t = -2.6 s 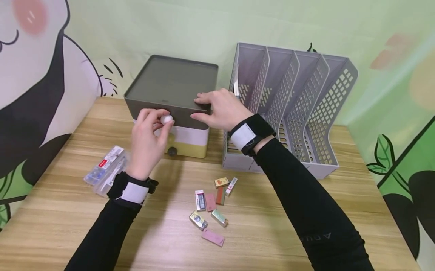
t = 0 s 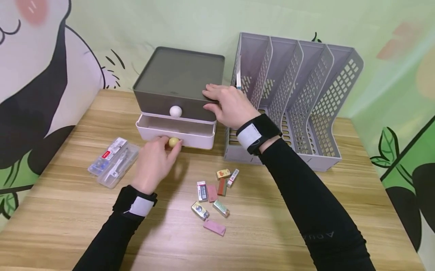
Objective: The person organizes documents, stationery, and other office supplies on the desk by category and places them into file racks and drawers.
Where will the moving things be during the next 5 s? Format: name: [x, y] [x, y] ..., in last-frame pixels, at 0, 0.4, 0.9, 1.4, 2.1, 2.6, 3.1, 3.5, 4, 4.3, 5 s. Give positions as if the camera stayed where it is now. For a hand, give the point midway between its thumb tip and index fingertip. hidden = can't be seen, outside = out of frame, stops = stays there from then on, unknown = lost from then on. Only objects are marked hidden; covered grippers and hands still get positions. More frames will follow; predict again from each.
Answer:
white drawer with yellow knob: [176, 132] [173, 139] stops
clear plastic compass case: [118, 166] [118, 166] [118, 166] [118, 166] [118, 166] [118, 166] [121, 162] [122, 161] [122, 160] [112, 154] [135, 133]
left hand: [177, 145] [173, 160] [170, 166] [171, 167] [171, 166] [151, 161] [123, 166] [127, 165] [126, 161] [115, 156] [131, 138]

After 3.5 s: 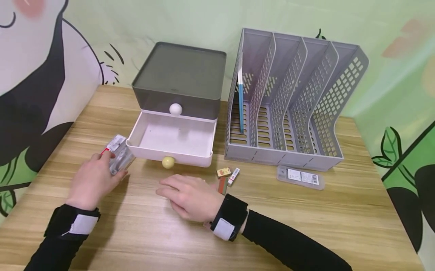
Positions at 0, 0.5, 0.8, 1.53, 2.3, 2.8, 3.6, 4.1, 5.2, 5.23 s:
clear plastic compass case: [121, 160] [120, 159] [110, 153] [134, 132] [176, 139] [199, 134] [203, 138] stops
left hand: [126, 162] [126, 159] [114, 153] [130, 136] [179, 135] [197, 134] [199, 147] [209, 153] [230, 180] [230, 180]
right hand: [165, 190] [169, 187] [173, 182] [203, 121] [208, 102] [209, 102] [209, 102] [223, 122] [285, 173] [286, 173]

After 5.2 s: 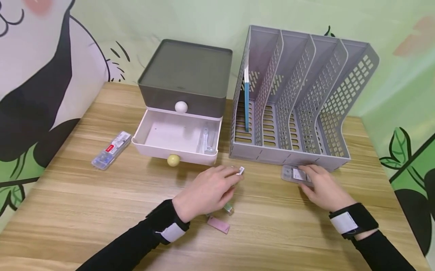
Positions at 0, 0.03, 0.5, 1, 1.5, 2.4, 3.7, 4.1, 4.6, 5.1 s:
clear case with white barcode label: [301, 175] [301, 175] [299, 178] [280, 175] [260, 180] [258, 168] [225, 145] [194, 133] [187, 129] [193, 132]
left hand: [235, 179] [234, 179] [236, 179] [241, 173] [245, 172] [239, 169] [221, 151] [191, 139] [184, 135] [190, 128]
right hand: [290, 172] [291, 173] [290, 175] [277, 174] [262, 178] [272, 150] [256, 122] [223, 104] [212, 100] [212, 99]

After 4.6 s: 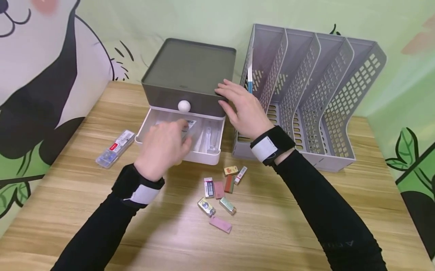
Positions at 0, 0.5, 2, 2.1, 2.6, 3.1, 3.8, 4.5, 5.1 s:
clear case with red label: [116, 149] [116, 149] [116, 149] [116, 149] [118, 145] [122, 144] [123, 145] [129, 129] [167, 127]
left hand: [187, 134] [193, 128] [171, 137] [163, 136] [125, 139] [128, 146] [125, 146] [134, 132] [169, 131]
right hand: [215, 99] [215, 99] [221, 136] [214, 142] [177, 178] [170, 183] [173, 179] [207, 123] [219, 105]

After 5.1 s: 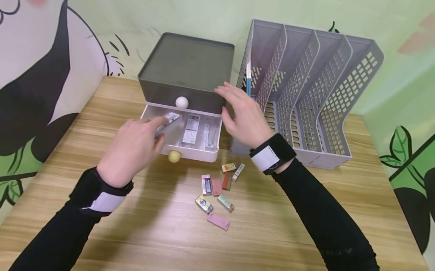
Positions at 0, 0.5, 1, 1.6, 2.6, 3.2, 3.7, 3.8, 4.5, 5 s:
white drawer with yellow knob: [178, 133] [178, 133] [178, 133] [178, 133] [177, 133] [178, 133] [182, 124] [183, 122] [185, 118] [185, 118]
clear case with red label: [165, 125] [173, 123] [178, 122] [179, 122] [174, 126] [174, 126] [174, 126] hidden hidden hidden
left hand: [167, 128] [172, 128] [177, 127] [184, 120] [174, 156] [177, 156] [181, 138] [183, 132] [184, 136] [185, 139]

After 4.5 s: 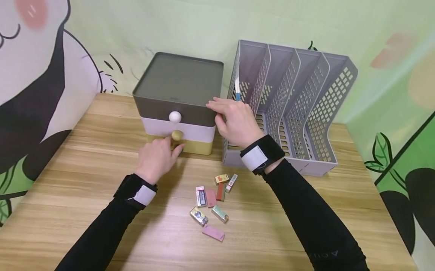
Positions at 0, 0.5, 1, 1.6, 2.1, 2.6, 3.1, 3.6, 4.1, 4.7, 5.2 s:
yellow drawer with dark knob: [183, 147] [179, 145] [178, 149] [175, 159] stops
yellow and blue cartoon eraser: [198, 217] [198, 217] [198, 217] [198, 217] [198, 217] [198, 217] [198, 217] [201, 218] [200, 219] [187, 176] [194, 159]
left hand: [178, 148] [178, 151] [177, 161] [173, 186] [171, 188] [169, 186] [183, 194] [199, 214] [196, 215] [188, 177] [194, 159]
right hand: [211, 110] [211, 110] [211, 110] [211, 110] [211, 110] [211, 111] [219, 144] [219, 179] [219, 182] [215, 178] [210, 177]

